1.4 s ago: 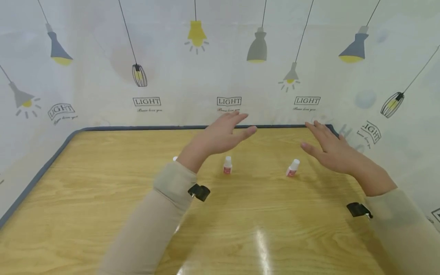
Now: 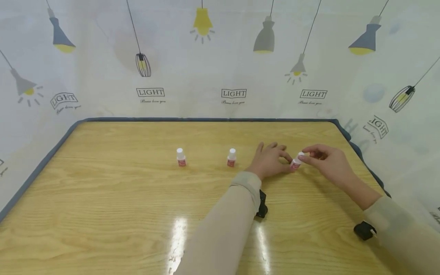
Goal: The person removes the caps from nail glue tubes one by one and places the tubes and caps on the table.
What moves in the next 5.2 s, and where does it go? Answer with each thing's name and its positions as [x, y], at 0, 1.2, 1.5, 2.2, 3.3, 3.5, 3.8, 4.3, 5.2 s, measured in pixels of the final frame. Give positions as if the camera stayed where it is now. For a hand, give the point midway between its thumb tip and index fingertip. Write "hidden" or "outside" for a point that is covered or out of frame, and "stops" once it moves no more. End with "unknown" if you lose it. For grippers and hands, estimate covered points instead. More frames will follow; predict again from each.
white nail glue cap: [300, 157] [299, 157] [300, 156] [299, 156] [300, 156] [300, 156] [300, 156] [301, 156] [308, 148]
right hand: [297, 154] [296, 152] [296, 153] [295, 152] [296, 153] [296, 152] [295, 152] [296, 154] [306, 145]

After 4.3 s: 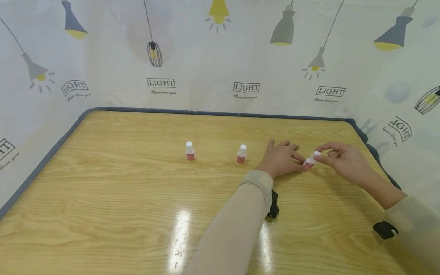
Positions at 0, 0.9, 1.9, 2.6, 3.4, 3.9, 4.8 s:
white nail glue cap: [316, 156] [324, 148] [336, 139] [323, 162] [318, 165] stops
left hand: [303, 164] [302, 164] [303, 164] [303, 164] [303, 164] [297, 164] [256, 136]
right hand: [309, 154] [320, 145] [333, 143] [315, 162] [309, 164] [315, 157] [270, 130]

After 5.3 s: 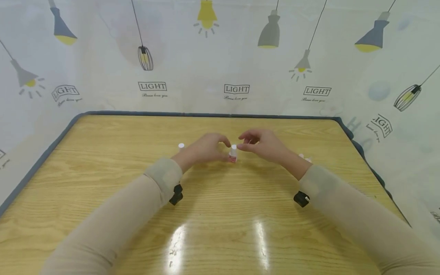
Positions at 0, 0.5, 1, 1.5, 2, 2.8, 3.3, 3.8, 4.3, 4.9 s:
right hand: [239, 142] [235, 146] stops

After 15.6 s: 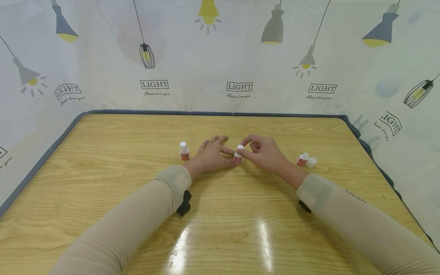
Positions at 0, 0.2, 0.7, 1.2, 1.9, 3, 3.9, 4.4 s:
white nail glue cap: [240, 148] [240, 148] [240, 148] [240, 147] [240, 148] [240, 147] [243, 143] [249, 142]
right hand: [239, 149] [239, 149] [239, 148] [238, 148] [238, 148] [238, 149] [242, 143] [249, 141]

